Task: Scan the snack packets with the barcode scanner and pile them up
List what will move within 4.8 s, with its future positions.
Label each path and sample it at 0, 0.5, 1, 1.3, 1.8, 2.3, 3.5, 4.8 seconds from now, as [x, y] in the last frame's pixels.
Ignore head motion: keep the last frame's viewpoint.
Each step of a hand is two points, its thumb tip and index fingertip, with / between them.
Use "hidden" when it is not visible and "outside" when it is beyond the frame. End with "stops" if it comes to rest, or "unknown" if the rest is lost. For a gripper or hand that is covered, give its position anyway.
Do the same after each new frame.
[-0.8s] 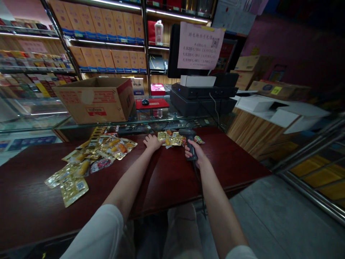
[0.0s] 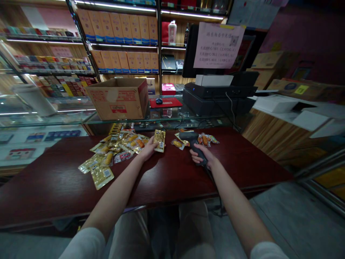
black barcode scanner: [194, 142] [190, 145] [218, 134] [209, 135] [196, 142] [188, 138] [184, 141] [198, 139]
gold foil snack packet: [160, 140] [157, 140] [150, 141] stops
yellow snack in clear wrapper: [178, 145] [178, 145] [178, 145] [179, 143] [178, 150] [149, 136] [151, 138] [146, 145]
gold foil snack packet: [186, 142] [186, 142] [186, 142] [186, 142] [185, 146] [173, 150] stops
gold foil snack packet: hidden hidden [181, 136] [181, 136] [180, 140] [179, 143] stops
left hand: [161, 143]/[159, 135] [158, 141]/[157, 133] [162, 143]/[162, 134] [175, 143]/[172, 135] [179, 153]/[179, 150] [155, 135]/[152, 139] [152, 140]/[154, 136] unknown
right hand: [193, 145]/[193, 150] [190, 149]/[190, 152] [210, 132]/[210, 131] [205, 132]/[203, 131] [194, 145]/[192, 143] [187, 139]/[187, 142] [182, 144]/[185, 148] [194, 136]/[191, 135]

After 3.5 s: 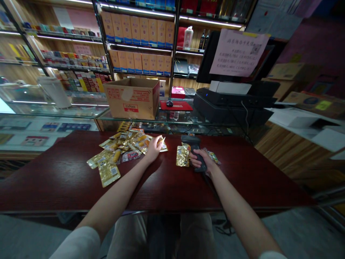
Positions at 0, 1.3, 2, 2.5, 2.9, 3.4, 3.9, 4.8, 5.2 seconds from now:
black barcode scanner: [195, 147] [210, 147] [196, 147] [201, 146] [210, 147] [223, 150] [218, 152] [201, 147] [188, 148]
yellow snack in clear wrapper: [161, 140] [155, 146] hidden hidden hidden hidden hidden hidden hidden
gold foil snack packet: [183, 156] [183, 156] [168, 143] [162, 144] stops
gold foil snack packet: [186, 147] [186, 147] [186, 147] [186, 147] [186, 147] [186, 147] [189, 147] [163, 139] [163, 139]
right hand: [193, 150]/[196, 154] [206, 143]/[202, 142] [194, 152]/[194, 153] [198, 148]/[202, 152] [205, 145]/[203, 144] [219, 150]/[216, 149] [214, 152]/[213, 151] [196, 148]/[193, 146] [184, 150]/[181, 151]

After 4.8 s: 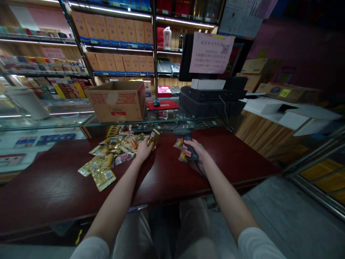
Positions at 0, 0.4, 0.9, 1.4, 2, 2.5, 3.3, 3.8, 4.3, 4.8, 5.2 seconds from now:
black barcode scanner: [188, 140] [177, 142] [180, 142] [202, 139] [204, 140] [197, 142] [194, 142] [202, 141] [204, 140] [203, 140] [199, 141]
gold foil snack packet: [154, 137] [154, 138] [144, 138] [148, 140] [148, 140] [148, 140] [148, 140] [148, 140] hidden hidden hidden
yellow snack in clear wrapper: [178, 143] [178, 143] [178, 143] [178, 143] [180, 142] [165, 140] [165, 142] [134, 134] hidden hidden hidden
small orange snack packet: [180, 132] [180, 132] [180, 132] [180, 132] [180, 132] [180, 132] [180, 132] [180, 132] [180, 132] [180, 133] [166, 140]
left hand: [152, 142]/[150, 137] [152, 145]/[150, 138] [145, 143]/[143, 134] [158, 146]/[154, 142] [178, 145]/[173, 142] [161, 139]/[163, 140] [163, 144]/[167, 141] [143, 141]/[141, 134] [157, 141]/[153, 137] [183, 136]/[182, 133] [168, 140]/[166, 137]
right hand: [184, 141]/[181, 140] [173, 145]/[171, 146] [177, 142]/[174, 142] [199, 138]/[195, 138] [199, 138]/[196, 138] [195, 143]/[195, 145] [192, 146]/[194, 148] [199, 140]/[196, 140] [200, 139]/[198, 139] [200, 139]/[197, 140] [196, 141]/[195, 143]

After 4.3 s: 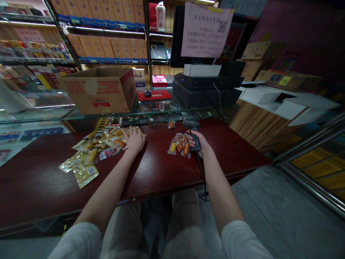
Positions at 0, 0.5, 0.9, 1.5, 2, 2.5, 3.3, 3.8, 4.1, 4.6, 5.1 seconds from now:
black barcode scanner: [194, 132] [193, 132] [188, 134] [181, 139] [182, 137] [189, 133] [193, 136] [174, 134] [168, 134] stops
small orange snack packet: [171, 124] [172, 125] [154, 133] [145, 135] [143, 132] hidden hidden hidden hidden hidden hidden
yellow snack in clear wrapper: [173, 147] [173, 147] [173, 147] [173, 147] [173, 147] [173, 147] [165, 136] [140, 133] [138, 133] [137, 136] [139, 138]
left hand: [145, 134]/[142, 130] [175, 128]/[173, 125] [157, 133]/[155, 129] [146, 137]/[144, 126] [142, 136]/[144, 125] [134, 136]/[132, 129] [165, 140]/[165, 131] [143, 135]/[140, 127] [142, 134]/[138, 128] [138, 137]/[139, 135] [137, 137]/[140, 136]
right hand: [190, 131]/[188, 132] [189, 131]/[187, 132] [185, 134]/[184, 136] [179, 142]/[178, 143] [180, 140]/[180, 142] [186, 135]/[187, 137] [187, 133]/[188, 135] [168, 130]/[170, 132] [162, 131]/[163, 133] [166, 137]/[163, 138] [166, 140]/[164, 142]

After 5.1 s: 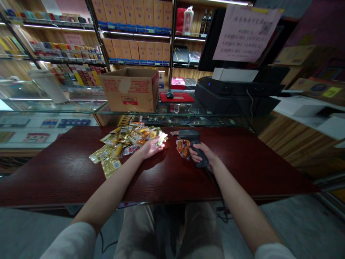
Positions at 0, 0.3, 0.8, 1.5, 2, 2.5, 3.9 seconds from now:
black barcode scanner: [195, 141] [196, 140] [200, 138] [205, 136] [198, 141] [196, 142] [207, 139]
yellow snack in clear wrapper: [161, 139] [160, 136] [154, 139] [146, 142] hidden hidden hidden
red snack packet: [175, 133] [175, 133] [175, 133] [178, 131] [165, 136] [164, 134] [147, 135]
left hand: [161, 138]/[163, 138] [162, 138]/[163, 134] [164, 144]/[166, 136] [176, 136]/[176, 132] [160, 140]/[162, 135] [157, 137]/[162, 135] [180, 144]/[175, 139]
right hand: [193, 145]/[190, 147] [194, 144]/[190, 145] [197, 140]/[197, 142] [203, 136]/[199, 137] [197, 141]/[193, 145] [195, 144]/[190, 146] [205, 135]/[201, 137]

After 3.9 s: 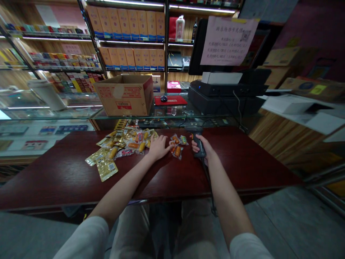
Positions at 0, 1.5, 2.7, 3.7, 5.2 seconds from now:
black barcode scanner: [196, 138] [191, 140] [192, 140] [185, 142] [198, 137]
orange snack in clear wrapper: [172, 145] [148, 133] hidden hidden hidden
orange snack in clear wrapper: [176, 140] [176, 140] [161, 139] [159, 138] [147, 140]
left hand: [172, 144]/[167, 140] [150, 136]/[153, 134] [165, 138]/[163, 135] [157, 139]/[158, 132] [173, 149]/[173, 139]
right hand: [194, 135]/[191, 137] [188, 138]/[185, 140] [189, 138]/[188, 141] [184, 143]/[184, 148] [196, 132]/[193, 136]

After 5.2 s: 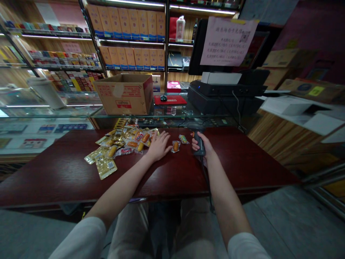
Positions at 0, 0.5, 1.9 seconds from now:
orange snack in clear wrapper: [176, 146] [166, 138] [152, 128]
left hand: [172, 147]/[172, 138] [164, 142]/[164, 137] [151, 134]/[153, 131]
right hand: [196, 131]/[192, 135] [192, 133]/[189, 136] [189, 135]/[188, 138]

